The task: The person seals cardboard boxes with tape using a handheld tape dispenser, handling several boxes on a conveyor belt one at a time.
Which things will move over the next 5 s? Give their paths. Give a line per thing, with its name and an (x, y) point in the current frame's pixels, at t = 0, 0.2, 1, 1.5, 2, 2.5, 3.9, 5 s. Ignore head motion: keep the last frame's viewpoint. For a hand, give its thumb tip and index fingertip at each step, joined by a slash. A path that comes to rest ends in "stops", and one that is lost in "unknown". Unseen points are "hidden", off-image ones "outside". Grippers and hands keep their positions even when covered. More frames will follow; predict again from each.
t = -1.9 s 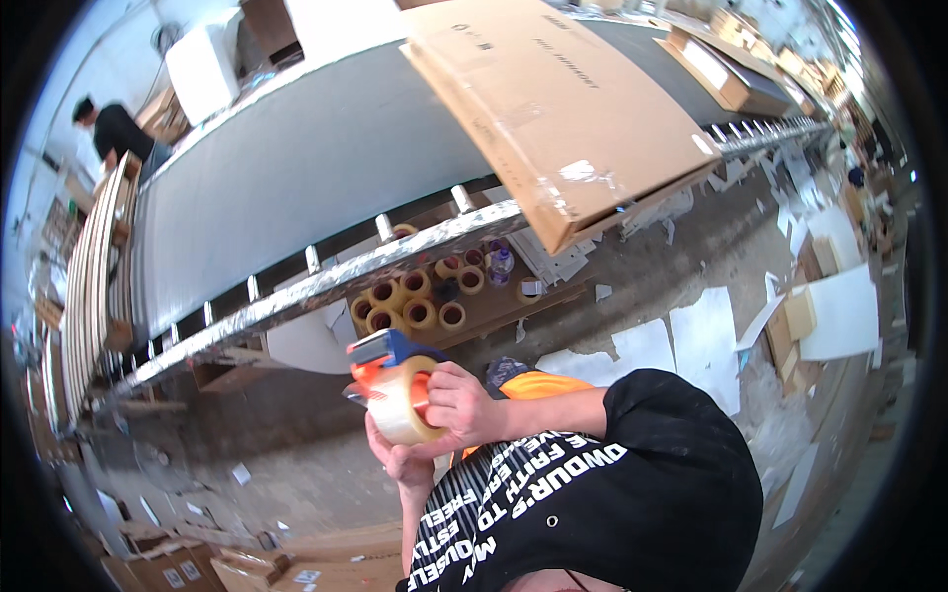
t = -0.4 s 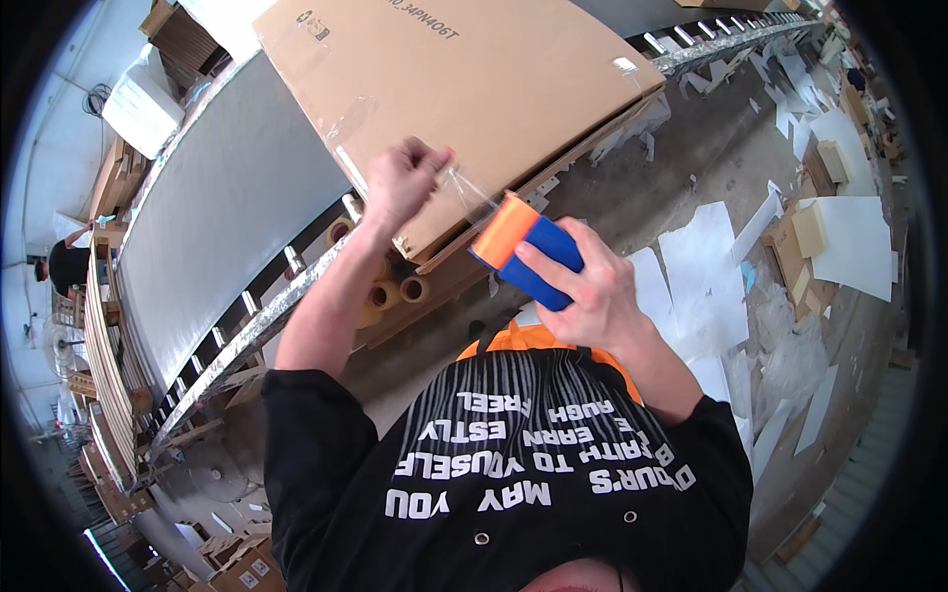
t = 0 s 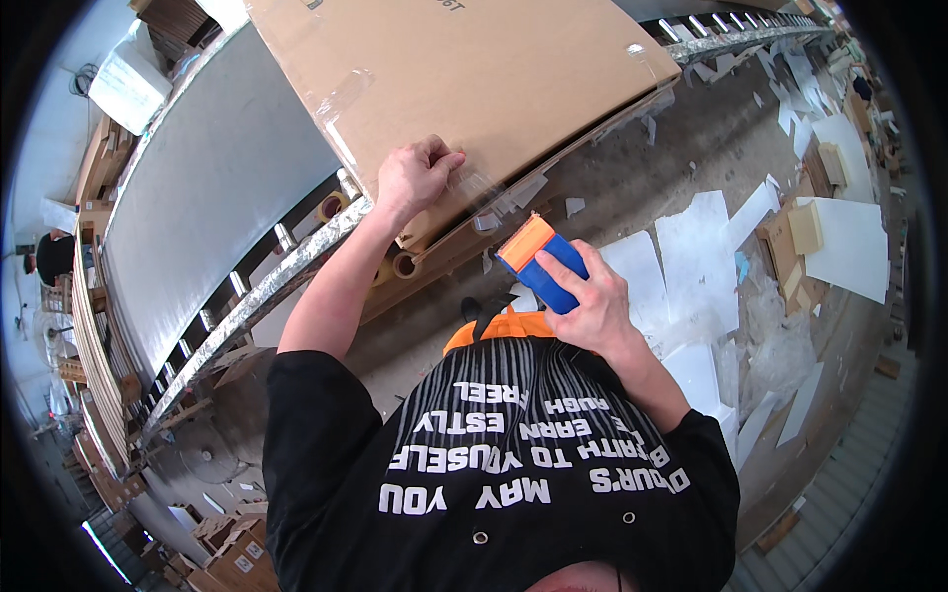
blue and orange tape dispenser with tape roll: (544, 263) (533, 270) (503, 291) (478, 278) (520, 215) (569, 140) (607, 311) (588, 275)
left hand: (462, 155)/(446, 161) (457, 153)/(442, 161) (423, 236)/(453, 189) (418, 252)/(446, 233) (414, 250)/(430, 199) (506, 185)/(485, 125) (478, 205)/(491, 125) (476, 202)/(490, 123)
right hand: (555, 302)/(542, 255) (541, 309)/(530, 259) (514, 334)/(500, 281) (482, 315)/(479, 274) (483, 311)/(486, 296) (584, 137)/(562, 89) (595, 295)/(593, 280) (603, 287)/(592, 247)

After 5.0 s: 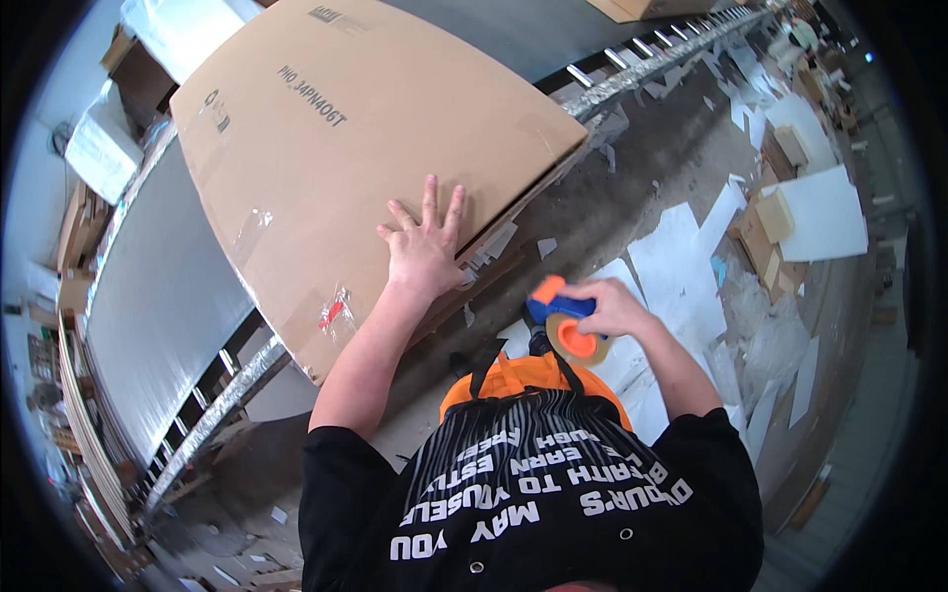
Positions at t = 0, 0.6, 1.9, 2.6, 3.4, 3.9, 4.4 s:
blue and orange tape dispenser with tape roll: (569, 320) (566, 277) (509, 312) (524, 348) (567, 266) (579, 156) (583, 152)
left hand: (452, 267)/(456, 188) (530, 245)/(535, 251) (416, 217)/(403, 194) (445, 256)/(422, 215) (460, 255)/(431, 200) (463, 258)/(424, 207) (513, 161)/(527, 198)
right hand: (585, 329)/(569, 293) (590, 301)/(572, 263) (522, 351)/(510, 305) (532, 383)/(523, 340) (582, 259)/(564, 251) (599, 149)/(573, 143) (606, 180)/(588, 130)

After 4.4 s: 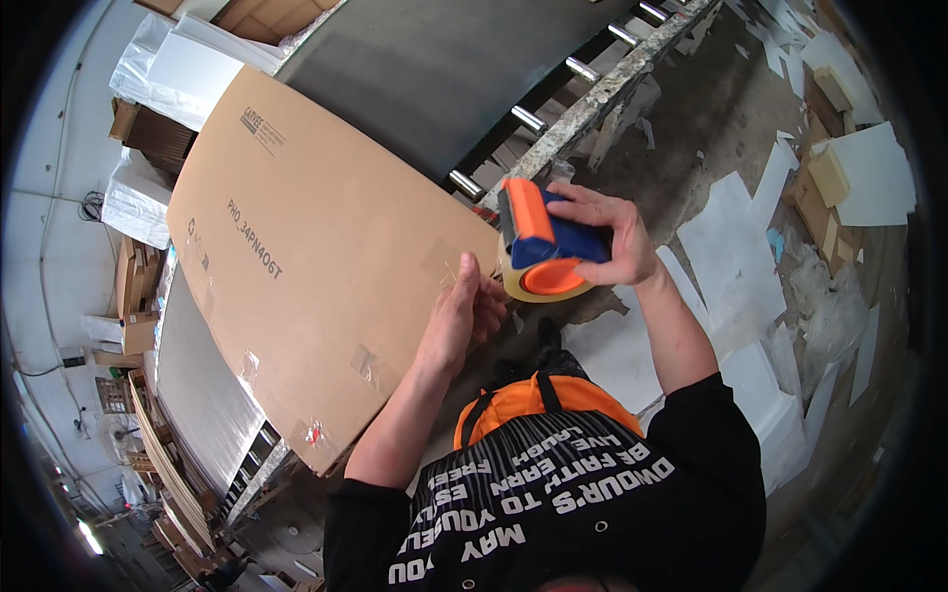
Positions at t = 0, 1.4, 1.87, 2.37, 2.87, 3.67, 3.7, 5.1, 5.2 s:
blue and orange tape dispenser with tape roll: (548, 241) (481, 376) (449, 368) (382, 446) (351, 474) (324, 507) (321, 508) (331, 485) (322, 493)
left hand: (469, 260)/(496, 294) (507, 247)/(481, 236) (502, 280)/(508, 255) (459, 303)/(475, 291) (375, 408)/(383, 394) (341, 455)/(344, 442) (337, 460)/(340, 447) (312, 483)/(308, 463) (311, 485)/(307, 466)
right hand: (583, 270)/(551, 211) (497, 388)/(510, 340) (461, 382)/(472, 333) (390, 453)/(397, 410) (358, 483)/(362, 449) (326, 514)/(330, 484) (323, 515)/(326, 485) (339, 495)/(341, 469) (324, 498)/(324, 475)

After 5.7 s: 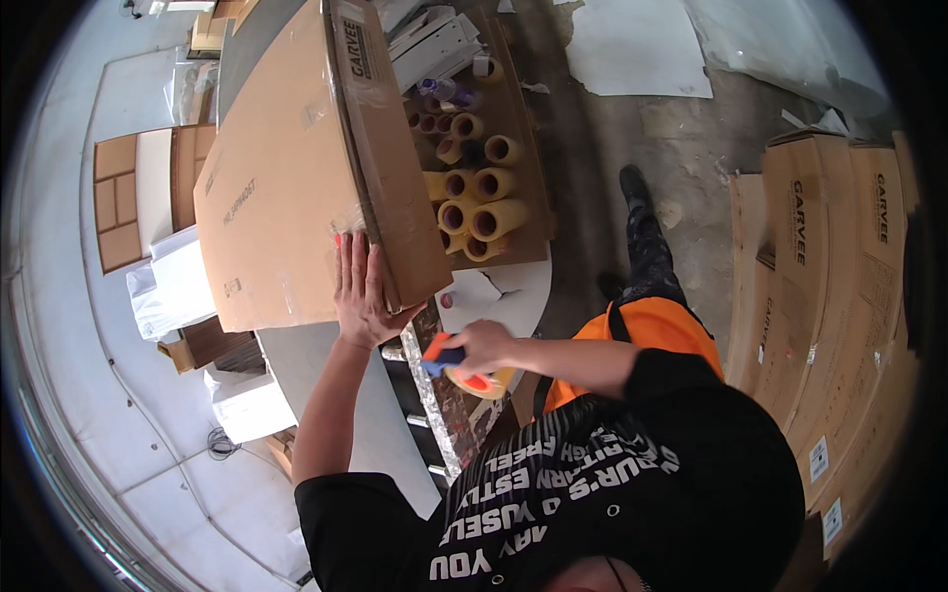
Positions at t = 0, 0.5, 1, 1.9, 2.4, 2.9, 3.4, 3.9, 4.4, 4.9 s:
blue and orange tape dispenser with tape roll: (467, 367) (483, 360) (511, 321) outside outside outside (472, 23) (454, 21) (462, 84) (495, 76)
left hand: (425, 297)/(375, 239) (427, 304)/(378, 247) (453, 320)/(458, 275) (359, 10)/(345, 32) (381, 20)/(317, 41) (378, 16)/(322, 45) (376, 45)/(321, 56) (377, 48)/(320, 59) (388, 71)/(379, 88) (444, 187)/(430, 166)
right hand: (469, 369)/(451, 345) (485, 357)/(463, 326) (528, 337)/(498, 317) outside outside outside/(391, 28) (471, 15)/(454, 55) (443, 22)/(430, 57) (454, 96)/(442, 106) (519, 59)/(507, 76)

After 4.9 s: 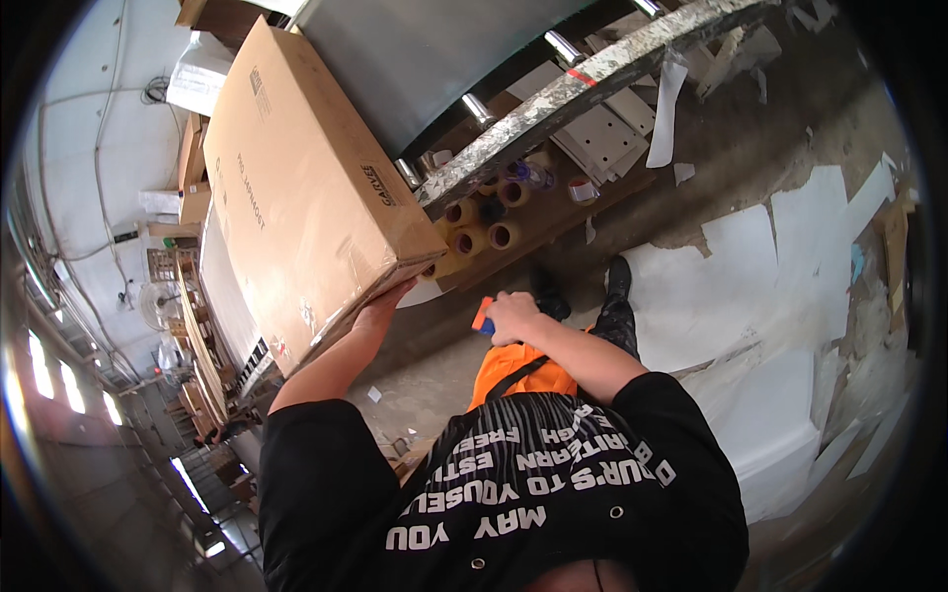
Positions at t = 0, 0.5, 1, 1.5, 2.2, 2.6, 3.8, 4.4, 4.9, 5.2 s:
blue and orange tape dispenser with tape roll: (487, 317) (417, 297) (266, 183) (230, 197) (230, 197) (238, 135) (315, 155) stops
large flat cardboard box printed PHO_34PN406T: (296, 200) (296, 200) (296, 200) (263, 226) (282, 170) (281, 149) (324, 157) (291, 180) (327, 140) (332, 144)
left hand: (382, 327)/(397, 296) (388, 397)/(374, 395) (321, 367)/(324, 365) (290, 347)/(304, 332) (356, 292)/(361, 258) (308, 320)/(309, 315) (351, 354)/(357, 342) (244, 297)/(243, 299) (233, 227)/(240, 232) (238, 247)/(246, 253)
right hand: (502, 339)/(496, 319) (437, 304)/(427, 231) (258, 182)/(268, 169) (373, 281)/(365, 254) (299, 124)/(280, 96) (252, 163)/(251, 115) (318, 28)/(312, 8) (315, 210)/(306, 176) (313, 208)/(321, 177) (312, 208)/(317, 175)

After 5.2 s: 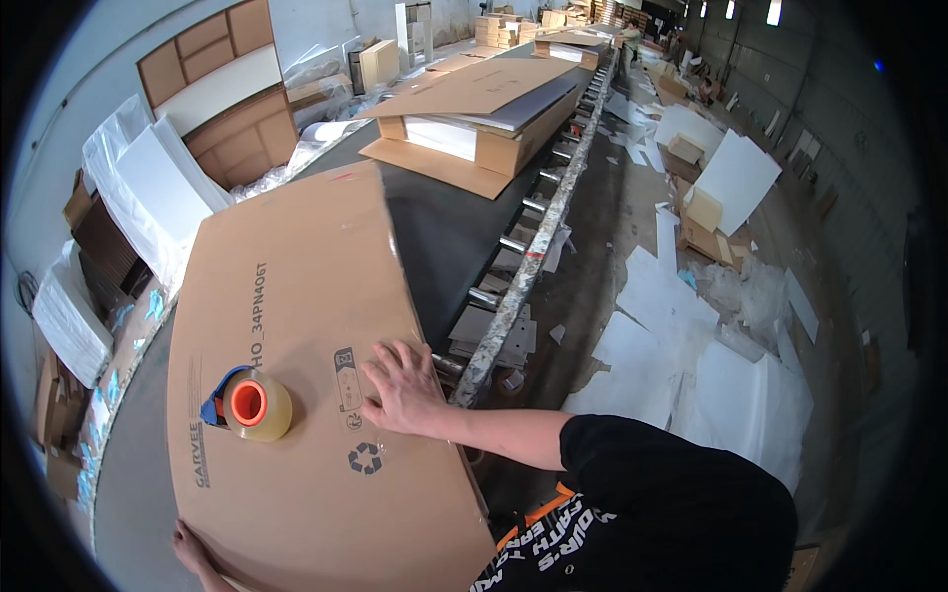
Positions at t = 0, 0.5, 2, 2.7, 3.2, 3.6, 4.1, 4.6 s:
blue and orange tape dispenser with tape roll: (250, 404) (250, 404) (250, 404) (250, 404) (443, 356) (528, 354) (563, 419) (529, 428)
large flat cardboard box printed PHO_34PN406T: (304, 377) (361, 421) (350, 420) (322, 451) stops
left hand: (175, 520)/(183, 533) outside (505, 486)/(473, 454) (502, 500)/(481, 471) (506, 492)/(493, 465) (499, 493)/(487, 464) (495, 495)/(479, 470) (505, 479)/(524, 450)
right hand: (369, 403)/(371, 364) (459, 380)/(434, 338) (553, 383)/(547, 391) (392, 431)/(364, 406) (456, 398)/(434, 352) (542, 394)/(522, 365) (600, 444)/(576, 418) (601, 455)/(571, 423)

